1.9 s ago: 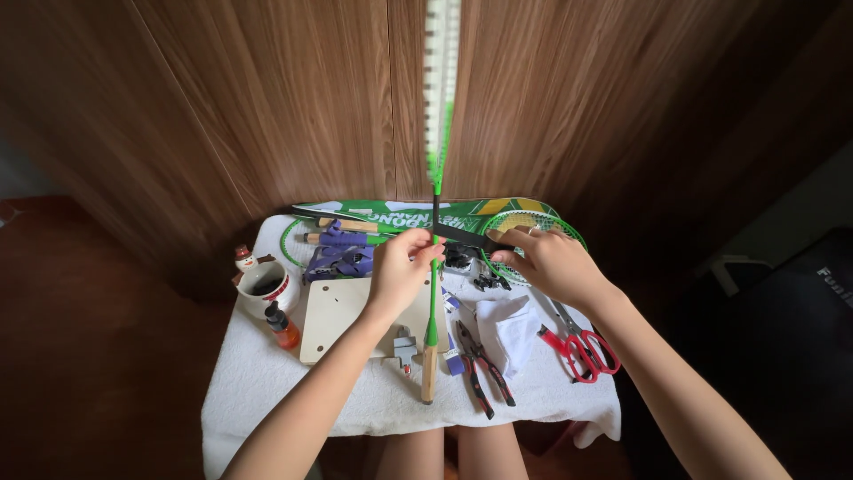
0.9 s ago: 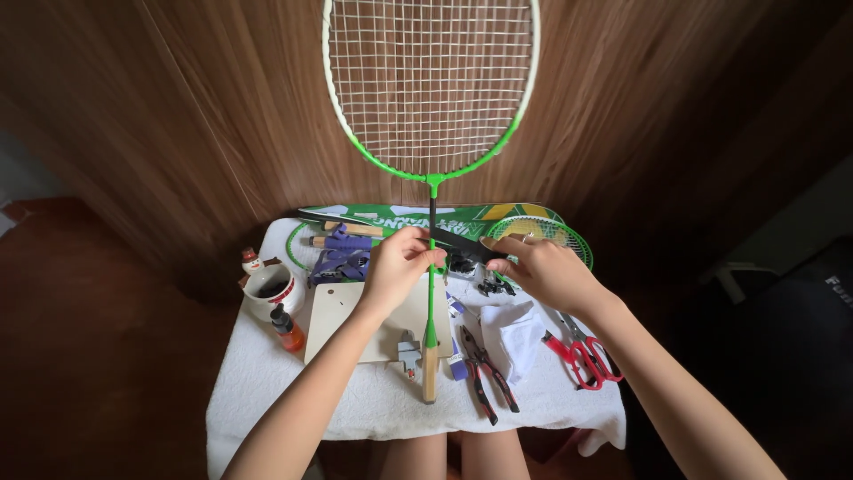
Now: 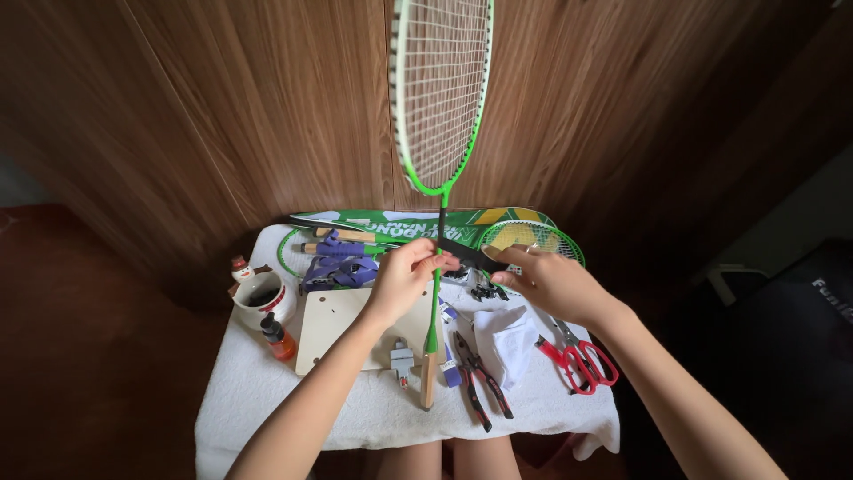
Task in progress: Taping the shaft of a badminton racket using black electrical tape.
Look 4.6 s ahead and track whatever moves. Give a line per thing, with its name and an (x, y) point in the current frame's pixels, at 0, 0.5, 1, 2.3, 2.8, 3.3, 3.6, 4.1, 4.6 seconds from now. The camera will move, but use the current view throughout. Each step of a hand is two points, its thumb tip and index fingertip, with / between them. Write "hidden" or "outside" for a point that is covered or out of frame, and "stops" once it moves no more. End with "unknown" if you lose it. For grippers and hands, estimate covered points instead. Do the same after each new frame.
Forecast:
green and white badminton racket: (445, 193) (428, 195) (433, 195) (441, 199) (445, 197) (446, 198) (439, 202) (442, 198) (450, 201)
roll of black electrical tape: (500, 265) (486, 265) (485, 265) (492, 266) (497, 267) (484, 264) (475, 266) stops
left hand: (442, 257)/(445, 263) (440, 267)/(431, 257) (437, 269)/(436, 264) (450, 268)/(445, 266) (449, 268)/(447, 265) (438, 269)/(444, 269) (443, 273)/(443, 266) (440, 269)/(440, 268) (450, 275)/(452, 272)
right hand: (494, 280)/(496, 259) (483, 286)/(480, 255) (483, 283)/(476, 254) (490, 285)/(483, 257) (494, 289)/(489, 258) (484, 287)/(473, 251) (476, 290)/(467, 252) stops

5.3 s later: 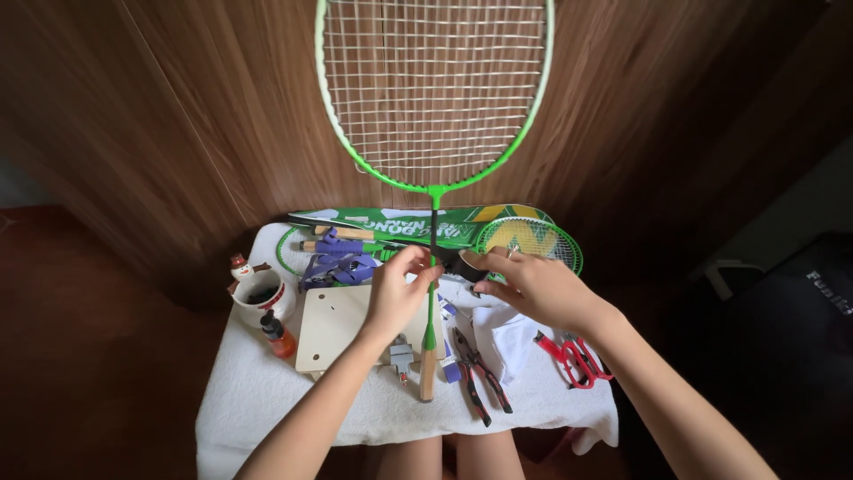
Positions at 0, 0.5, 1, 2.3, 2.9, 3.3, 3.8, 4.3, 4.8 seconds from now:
roll of black electrical tape: (473, 265) (501, 273) (498, 265) (486, 264) (488, 266) (481, 264) (476, 265) (484, 270) (486, 272)
left hand: (440, 268)/(434, 263) (438, 267)/(432, 263) (433, 265)/(432, 260) (439, 269)/(430, 265) (441, 271)/(445, 272) (443, 275)/(435, 268) (430, 270)/(431, 269) (440, 278)/(446, 280) (445, 277)/(438, 272)
right hand: (478, 290)/(468, 257) (496, 292)/(495, 262) (492, 282)/(495, 258) (485, 281)/(484, 258) (488, 287)/(487, 262) (482, 285)/(477, 258) (476, 287)/(471, 257) (488, 292)/(480, 263) (486, 293)/(486, 263)

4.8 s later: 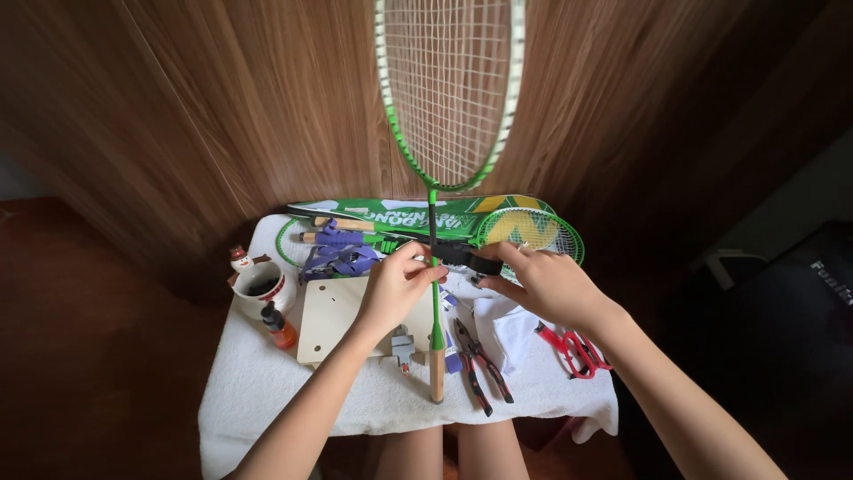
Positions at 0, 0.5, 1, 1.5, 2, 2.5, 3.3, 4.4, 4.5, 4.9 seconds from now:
green and white badminton racket: (433, 188) (439, 184) (446, 177) (436, 192) (431, 180) (442, 186) (429, 184) (441, 185) (441, 186) (453, 182)
roll of black electrical tape: (486, 261) (497, 264) (510, 263) (503, 267) (497, 269) stops
left hand: (445, 267)/(438, 262) (440, 263)/(437, 265) (442, 260)/(443, 258) (452, 270)/(440, 263) (439, 265)/(431, 253) (438, 267)/(436, 266) (449, 265)/(438, 262) (442, 266)/(437, 276) (440, 266)/(440, 272) (447, 267)/(455, 267)
right hand: (486, 283)/(487, 252) (488, 285)/(495, 259) (507, 290)/(505, 256) (501, 289)/(499, 259) (497, 293)/(499, 264) (498, 290)/(496, 261) (500, 296)/(496, 262) (499, 306)/(494, 276) (499, 306)/(493, 275) (503, 302)/(496, 269)

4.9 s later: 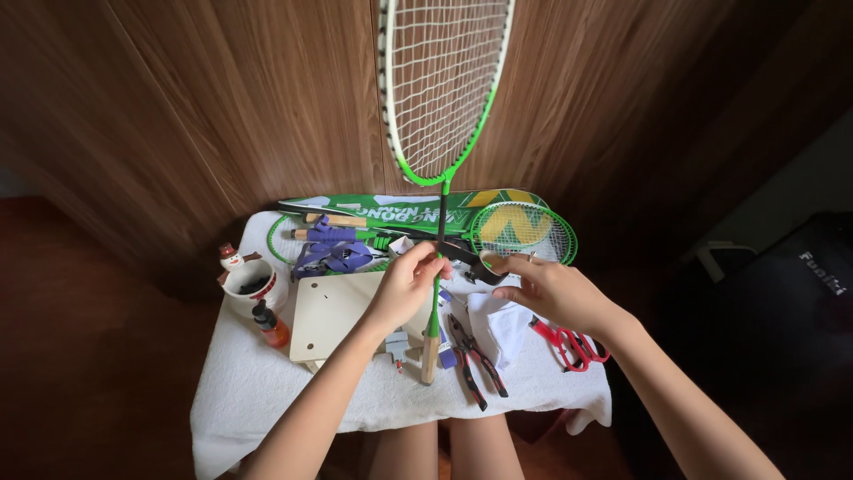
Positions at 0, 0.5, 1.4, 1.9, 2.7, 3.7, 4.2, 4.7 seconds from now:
green and white badminton racket: (446, 177) (428, 181) (431, 181) (433, 179) (434, 177) (437, 184) (417, 184) (421, 174)
roll of black electrical tape: (490, 269) (482, 270) (470, 270) (475, 263) (468, 266) (471, 264) (485, 275) (498, 275)
left hand: (441, 262)/(449, 263) (442, 264)/(429, 255) (432, 262)/(430, 259) (435, 265)/(435, 264) (433, 265)/(435, 268) (449, 273)/(438, 263) (432, 265)/(421, 267) (428, 265)/(420, 266)
right hand: (497, 297)/(490, 264) (489, 299)/(487, 272) (480, 304)/(482, 275) (480, 288)/(475, 257) (474, 290)/(472, 263) (473, 289)/(474, 261) (482, 300)/(490, 275) (486, 289)/(494, 268)

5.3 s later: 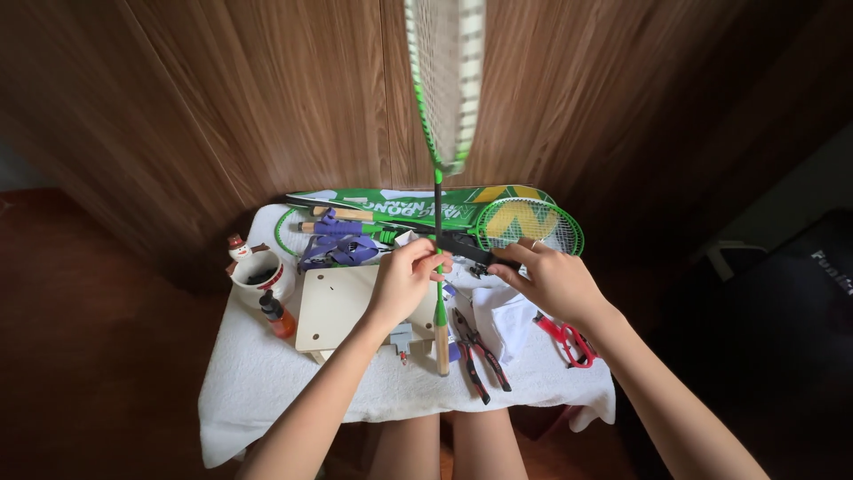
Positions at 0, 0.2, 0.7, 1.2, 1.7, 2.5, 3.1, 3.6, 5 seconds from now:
roll of black electrical tape: (504, 261) (500, 262) (501, 264) (499, 265) (496, 264) (488, 262) (483, 263) (491, 263) (481, 262)
right hand: (493, 272)/(500, 254) (492, 274)/(500, 255) (491, 277)/(499, 258) (489, 281)/(497, 262) (487, 277)/(495, 260) (479, 280)/(488, 263) (479, 279)/(480, 254) (492, 285)/(488, 255) (491, 290)/(473, 250)

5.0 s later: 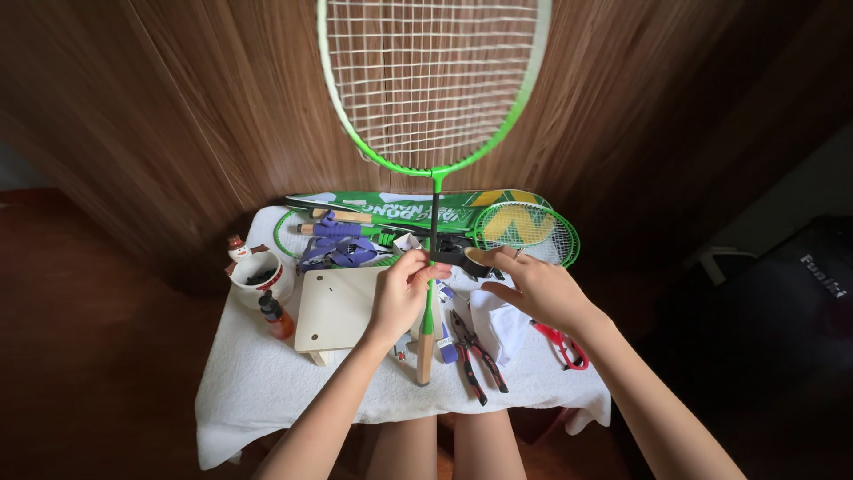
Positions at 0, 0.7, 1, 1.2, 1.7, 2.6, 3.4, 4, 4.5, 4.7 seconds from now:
green and white badminton racket: (439, 175) (449, 177) (457, 182) (464, 193) (441, 194) (438, 184) (423, 169) stops
left hand: (434, 265)/(435, 264) (443, 277)/(438, 273) (440, 274)/(438, 273) (442, 276)/(442, 273) (438, 273)/(436, 278) (449, 282)/(438, 279) (431, 272)/(427, 269) stops
right hand: (486, 291)/(469, 251) (485, 295)/(474, 256) (487, 293)/(477, 257) (485, 295)/(477, 259) (477, 287)/(465, 247) (493, 284)/(489, 271) (495, 297)/(491, 265) (486, 301)/(483, 265) stops

